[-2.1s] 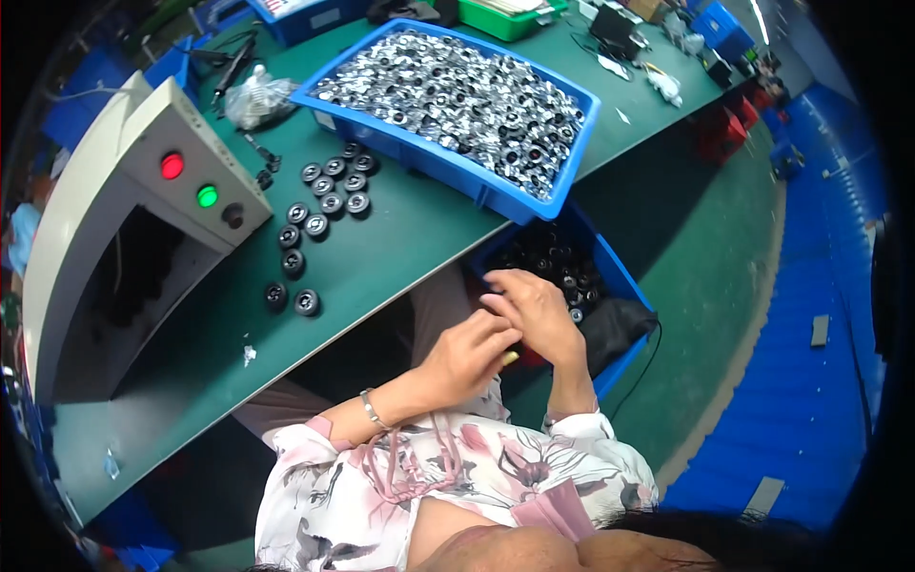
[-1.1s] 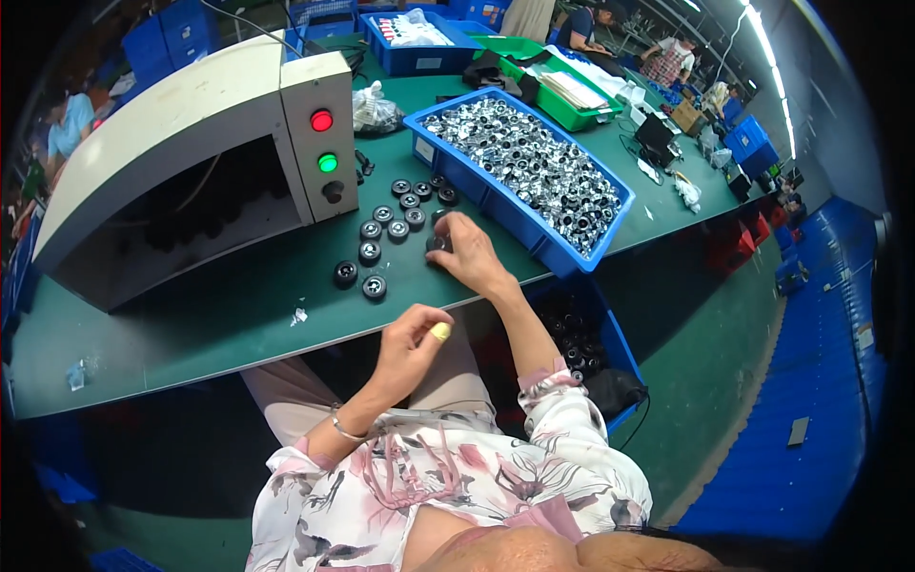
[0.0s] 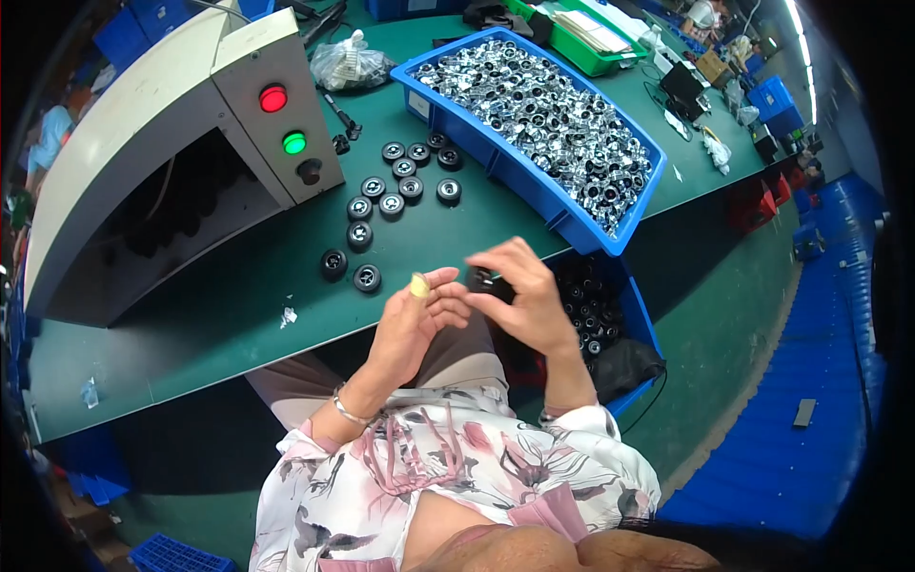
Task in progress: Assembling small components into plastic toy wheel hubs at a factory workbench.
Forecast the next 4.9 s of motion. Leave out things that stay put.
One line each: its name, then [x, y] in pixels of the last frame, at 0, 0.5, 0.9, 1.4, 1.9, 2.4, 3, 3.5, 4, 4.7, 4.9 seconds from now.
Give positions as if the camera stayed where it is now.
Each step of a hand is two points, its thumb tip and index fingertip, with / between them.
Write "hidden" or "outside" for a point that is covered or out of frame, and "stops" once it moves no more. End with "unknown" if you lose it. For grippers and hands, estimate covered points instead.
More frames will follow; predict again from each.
black toy wheel with chrome hub: [482, 280] [529, 288] [441, 252] [425, 270] [437, 274] [420, 253] [413, 241] stops
black toy wheel with chrome hub: [449, 190] [449, 190] [449, 190] [449, 190] [449, 190] [450, 189] [452, 257] [455, 264] [437, 254] [446, 273] [446, 263]
left hand: [430, 280]/[457, 274] [480, 331]/[488, 322] [428, 276]/[417, 248] [424, 277]/[421, 265] [419, 270]/[431, 271] [406, 256]/[408, 233] [454, 266]/[445, 246] [467, 275]/[452, 254] [445, 267]/[431, 241] [442, 278]/[437, 268] [450, 276]/[441, 262]
right hand: [475, 294]/[475, 260] [544, 283]/[517, 277] [451, 249]/[433, 243] [434, 258]/[427, 259] [449, 258]/[432, 258] [443, 196]/[452, 170] [444, 278]/[443, 238] [454, 276]/[459, 247] [447, 244]/[440, 238] [445, 253]/[447, 259] [449, 243]/[446, 249]

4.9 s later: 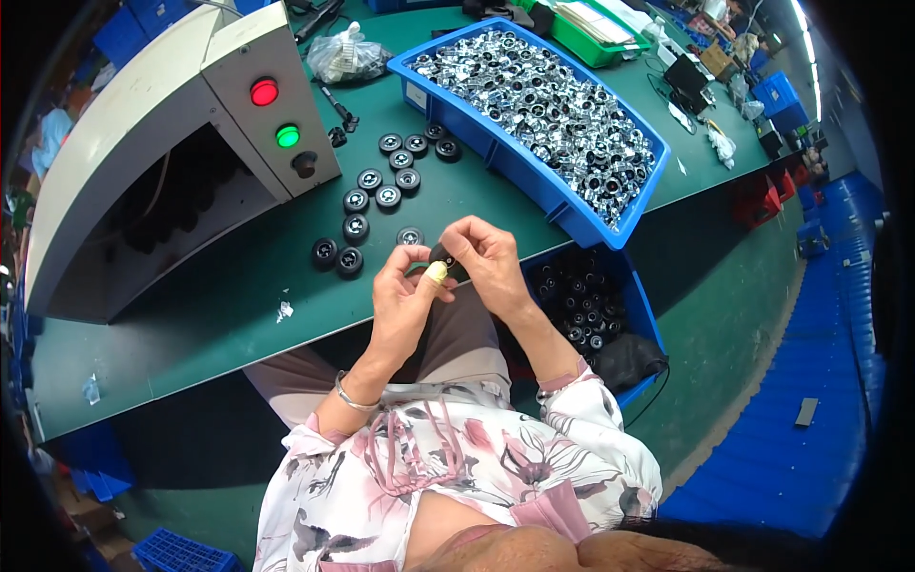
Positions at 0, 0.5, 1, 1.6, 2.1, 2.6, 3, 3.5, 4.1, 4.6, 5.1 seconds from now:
black toy wheel with chrome hub: [443, 257] [441, 264] [451, 265] [452, 240] [451, 234] stops
black toy wheel with chrome hub: [448, 149] [448, 149] [448, 149] [450, 156] [435, 248] [439, 263] [441, 263] [455, 269] [464, 271] [455, 276] [452, 274]
left hand: [447, 270]/[439, 256] [440, 273]/[426, 228] [434, 275]/[438, 218] [438, 244]/[438, 215] [420, 247]/[445, 238] [421, 258]/[448, 250] [435, 264]/[450, 251] [472, 282]/[455, 262] [473, 281]/[465, 269] [441, 265]/[468, 281] [439, 276]/[451, 270]
right hand: [446, 237]/[443, 243] [442, 243]/[441, 255] [445, 241]/[441, 252] [444, 166]/[461, 157] [433, 269]/[439, 230] [435, 280]/[439, 244] [444, 277]/[441, 243] [453, 282]/[458, 251] [457, 290]/[465, 252] stops

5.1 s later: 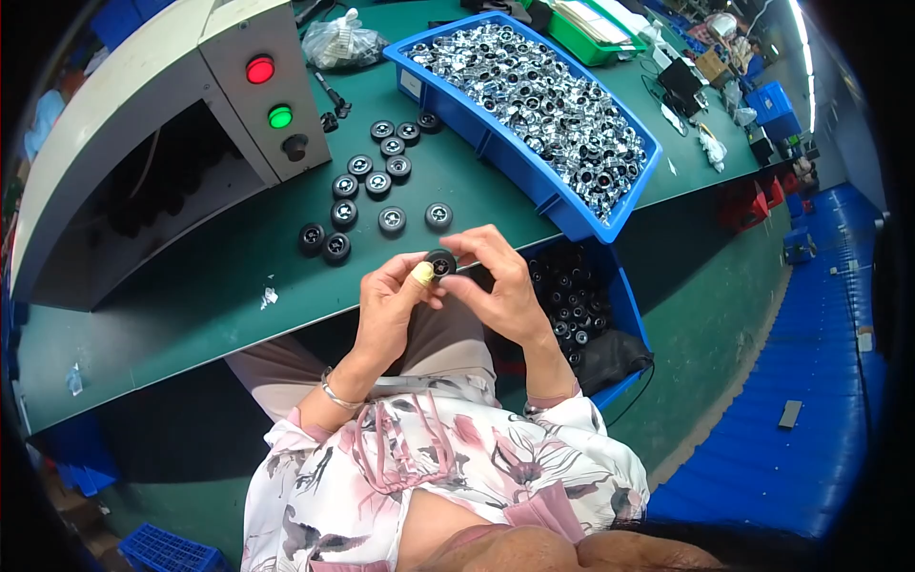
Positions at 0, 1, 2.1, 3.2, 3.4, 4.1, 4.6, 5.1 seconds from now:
black toy wheel with chrome hub: [440, 263] [437, 298] [464, 200] stops
black toy wheel with chrome hub: [429, 122] [429, 122] [429, 122] [411, 297] [411, 310] [404, 325] [420, 317] [421, 309]
left hand: [426, 265]/[439, 259] [436, 305]/[426, 273] [438, 288]/[431, 254] [401, 293]/[423, 274] [401, 307]/[423, 294] [398, 323]/[419, 310] [431, 322]/[418, 307] [437, 315]/[420, 301]
right hand: [447, 280]/[450, 247] [442, 315]/[454, 298] [471, 185]/[475, 190] [421, 316]/[405, 271] [419, 325]/[409, 285] [413, 335]/[404, 306] [417, 327]/[416, 299] [422, 318]/[421, 289]

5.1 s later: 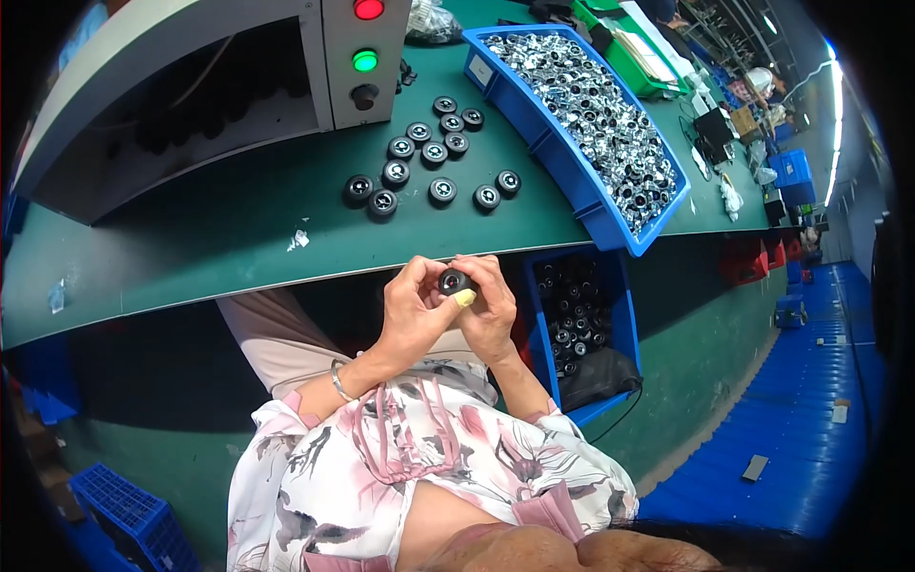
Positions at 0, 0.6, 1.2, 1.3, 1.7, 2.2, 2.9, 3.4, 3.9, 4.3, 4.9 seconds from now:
black toy wheel with chrome hub: [453, 283] [448, 282] [449, 304] [448, 304] [438, 313] [424, 304] [409, 315] [421, 308] [420, 309] [419, 311] [428, 312]
left hand: [465, 294]/[450, 277] [443, 290]/[443, 276] [439, 306]/[447, 302] [438, 304]/[446, 302] [428, 307]/[440, 305] [421, 307]/[422, 295] [405, 314]/[402, 311] [413, 311]/[418, 309] [411, 311]/[415, 302] [408, 310]/[413, 297] [410, 307]/[424, 306]
right hand: [448, 294]/[457, 264] [453, 291]/[457, 273] [455, 306]/[448, 293] [454, 307]/[447, 292] [446, 319]/[445, 297] [429, 311]/[434, 293] [418, 316]/[422, 308] [426, 311]/[424, 308] [428, 310]/[424, 308] [428, 309]/[424, 306] [421, 327]/[426, 298]

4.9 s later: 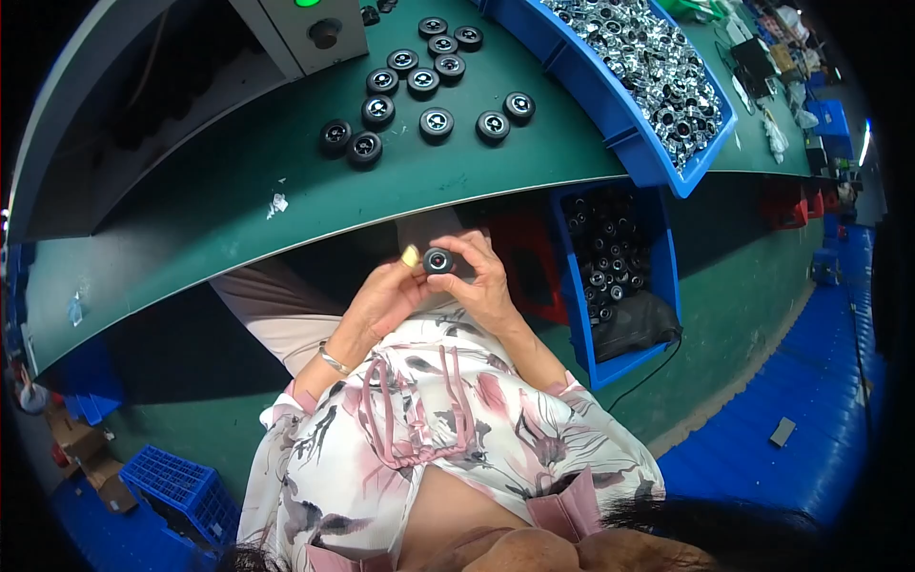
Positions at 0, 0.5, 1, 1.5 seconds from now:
black toy wheel with chrome hub: [439, 262] [436, 265] [448, 266] [459, 267]
left hand: [420, 256]/[438, 253] [416, 263]/[433, 259] [436, 272]/[452, 258] [462, 276]/[455, 257]
right hand: [434, 278]/[437, 245] [433, 281]/[439, 250] [443, 282]/[443, 247] [454, 278]/[453, 246]

